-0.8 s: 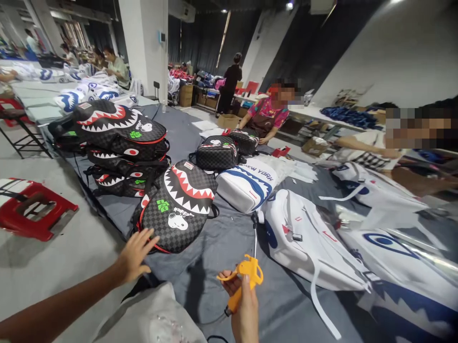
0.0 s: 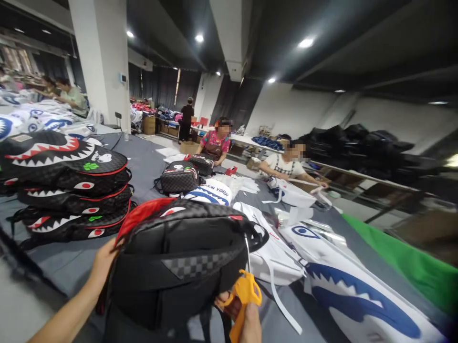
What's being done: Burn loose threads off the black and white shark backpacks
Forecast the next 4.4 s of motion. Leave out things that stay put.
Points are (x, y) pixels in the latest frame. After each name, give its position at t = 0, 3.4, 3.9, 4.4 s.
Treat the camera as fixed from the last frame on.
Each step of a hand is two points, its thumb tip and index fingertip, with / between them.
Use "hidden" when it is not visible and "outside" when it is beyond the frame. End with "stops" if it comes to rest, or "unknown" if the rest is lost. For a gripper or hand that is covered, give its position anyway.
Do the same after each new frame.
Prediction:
orange thread-burning tool: hidden (199, 264) (178, 328) (177, 312)
black checkered shark backpack: (182, 267) (155, 248) (159, 251) (172, 250)
left hand: (123, 244)/(126, 244) (162, 279)/(165, 262) (123, 252)/(123, 260) (140, 253)/(146, 258)

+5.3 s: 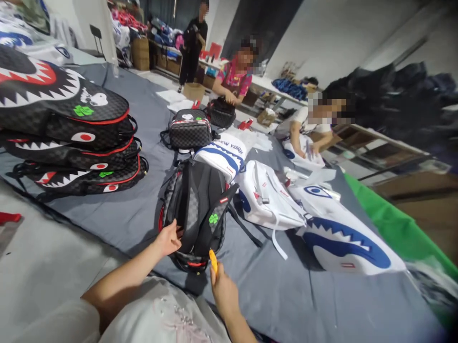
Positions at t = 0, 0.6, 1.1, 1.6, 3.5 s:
orange thread-burning tool: (213, 261) (218, 252) (215, 254) (216, 255) (226, 276)
black checkered shark backpack: (197, 212) (199, 208) (199, 204) hidden (198, 221)
right hand: (213, 268)/(214, 266) (217, 258)/(219, 257) (214, 258)/(216, 255) (215, 260)/(215, 260) (226, 271)/(219, 281)

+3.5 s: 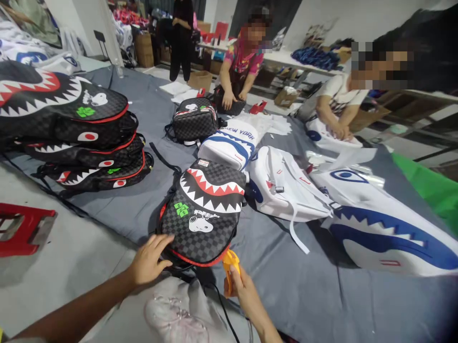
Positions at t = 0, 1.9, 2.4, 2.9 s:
orange thread-burning tool: (231, 267) (221, 249) (225, 241) (229, 232)
black checkered shark backpack: (203, 212) (199, 208) (224, 198) (196, 212)
left hand: (170, 262)/(176, 244) (215, 191)/(213, 197) (263, 328)/(253, 329) (207, 190)/(207, 191)
right hand: (230, 262)/(225, 272) (215, 254)/(220, 258) unknown

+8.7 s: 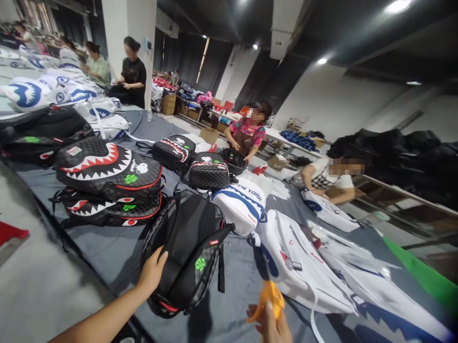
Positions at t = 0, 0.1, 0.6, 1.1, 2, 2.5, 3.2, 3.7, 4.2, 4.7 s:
orange thread-burning tool: (270, 298) (238, 285) (210, 237) (184, 242) (228, 258) (256, 274) (219, 326) (217, 308) (219, 323) outside
black checkered shark backpack: (185, 250) (186, 252) (168, 256) (171, 255) (175, 242) (190, 242) (193, 246) (199, 242) (200, 240) (202, 240)
left hand: (167, 252)/(168, 248) (162, 253)/(168, 258) (139, 231)/(143, 241) (136, 236)/(142, 246) (178, 294)/(182, 265) (199, 266)/(199, 262) (169, 242)/(175, 252) (170, 241)/(182, 253) (165, 238)/(182, 249) (169, 239)/(184, 251)
right hand: (257, 293)/(250, 297) (241, 288)/(234, 295) (203, 235)/(205, 243) (180, 237)/(183, 243) (226, 256)/(230, 260) (253, 277)/(255, 278) (216, 325)/(215, 321) (216, 320)/(218, 322) (216, 327)/(218, 332) outside

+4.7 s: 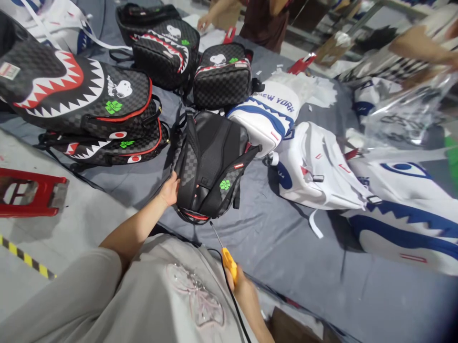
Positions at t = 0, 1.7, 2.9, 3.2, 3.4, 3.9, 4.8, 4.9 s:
orange thread-burning tool: (230, 264) (231, 253) hidden hidden (227, 241) (223, 253) (228, 227) (228, 227)
black checkered shark backpack: (211, 167) hidden (241, 191) (224, 198) (218, 192) (218, 192) (269, 176) (269, 177)
right hand: (227, 267)/(227, 267) (234, 255)/(225, 260) (225, 208)/(226, 210) unknown

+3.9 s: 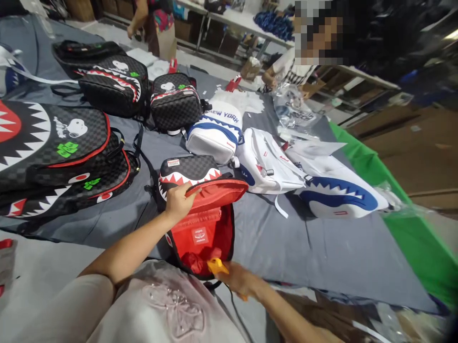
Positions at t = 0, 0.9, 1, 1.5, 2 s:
orange thread-burning tool: (218, 268) (217, 239) (216, 239) (216, 230) (227, 229)
black checkered shark backpack: (198, 214) (233, 201) (233, 202) (201, 207) (194, 211)
left hand: (198, 188)/(192, 196) (234, 239)/(227, 235) (238, 245)/(230, 237) (207, 199)/(200, 201) (199, 199)/(193, 201)
right hand: (224, 259)/(227, 263) (211, 233)/(210, 225) (211, 232)/(209, 226) (219, 234)/(215, 228) (223, 237)/(224, 238)

